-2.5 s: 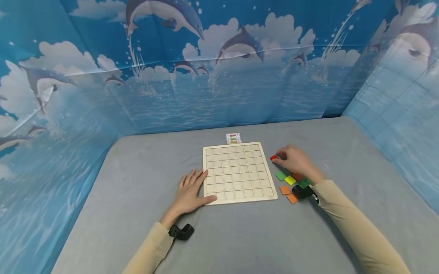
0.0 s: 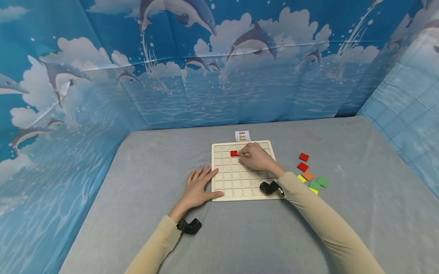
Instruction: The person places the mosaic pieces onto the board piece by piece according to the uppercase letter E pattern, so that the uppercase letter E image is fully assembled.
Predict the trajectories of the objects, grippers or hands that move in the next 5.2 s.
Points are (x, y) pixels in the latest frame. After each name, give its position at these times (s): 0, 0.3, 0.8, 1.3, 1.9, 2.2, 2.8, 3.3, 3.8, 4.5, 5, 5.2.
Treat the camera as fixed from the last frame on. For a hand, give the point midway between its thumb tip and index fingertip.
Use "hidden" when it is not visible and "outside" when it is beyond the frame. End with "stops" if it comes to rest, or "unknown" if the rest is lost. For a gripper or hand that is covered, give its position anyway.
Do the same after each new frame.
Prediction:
red square tile: (304, 157) (304, 157) (304, 157) (304, 156) (304, 156) (305, 155) (306, 157) (306, 158) (305, 157) (290, 152) (263, 153) (258, 153)
right hand: (245, 157) (248, 160) (270, 157) (299, 150) (307, 157) (307, 158) (312, 161) (310, 161) (309, 160) (296, 153) (272, 153) (266, 152)

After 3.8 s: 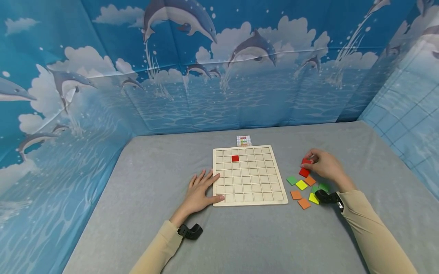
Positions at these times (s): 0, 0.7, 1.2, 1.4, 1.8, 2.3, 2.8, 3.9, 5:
red square tile: (307, 161) (291, 156) (264, 157) (259, 157) (248, 157) (244, 157) stops
right hand: (310, 164) (297, 158) (273, 157) (267, 156) (256, 155) (251, 155) (252, 155) (254, 155) (300, 166)

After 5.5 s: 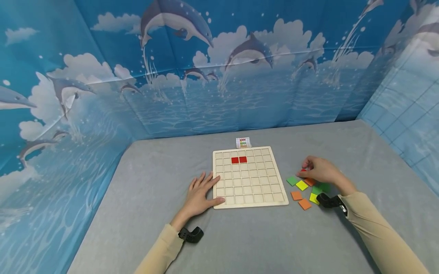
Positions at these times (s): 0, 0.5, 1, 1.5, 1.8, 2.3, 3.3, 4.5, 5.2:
red square tile: (305, 170) (304, 173) (301, 170) (291, 165) (277, 163) (260, 159) (251, 158) stops
right hand: (307, 173) (310, 176) (306, 172) (298, 168) (284, 163) (267, 159) (259, 156) (260, 156) (265, 157)

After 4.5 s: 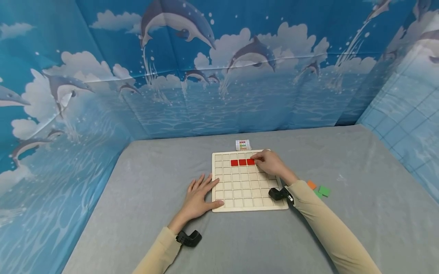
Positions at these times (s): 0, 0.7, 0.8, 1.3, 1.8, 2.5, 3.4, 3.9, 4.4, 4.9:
yellow square tile: (301, 190) (301, 190) (301, 190) (301, 190) (301, 190) (300, 189) (300, 185) (300, 183) (284, 174) (259, 172)
right hand: (260, 160) (265, 161) (270, 161) (290, 162) (302, 178) (306, 190) (306, 185) (305, 184) (290, 176) (267, 173)

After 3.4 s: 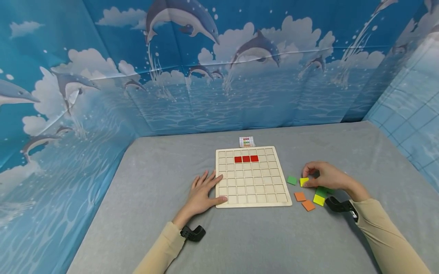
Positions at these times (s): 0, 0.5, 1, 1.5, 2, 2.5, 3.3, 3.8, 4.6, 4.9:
yellow square tile: (304, 182) (304, 179) (289, 171) (263, 169) (251, 167) (244, 167) (240, 167) stops
right hand: (310, 182) (309, 181) (294, 173) (270, 169) (259, 168) (253, 166) (248, 166) stops

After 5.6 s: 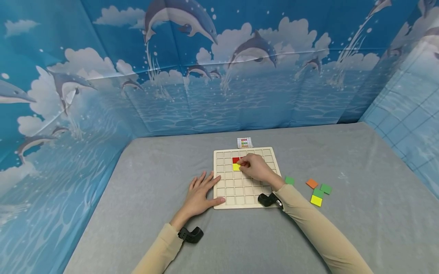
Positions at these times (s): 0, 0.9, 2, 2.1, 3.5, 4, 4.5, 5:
green square tile: (289, 180) hidden (288, 179) (289, 179) (288, 177) (284, 173) (265, 171) (245, 174)
right hand: (246, 167) (252, 169) (295, 179) (296, 181) (295, 177) (291, 174) (273, 171) (252, 173)

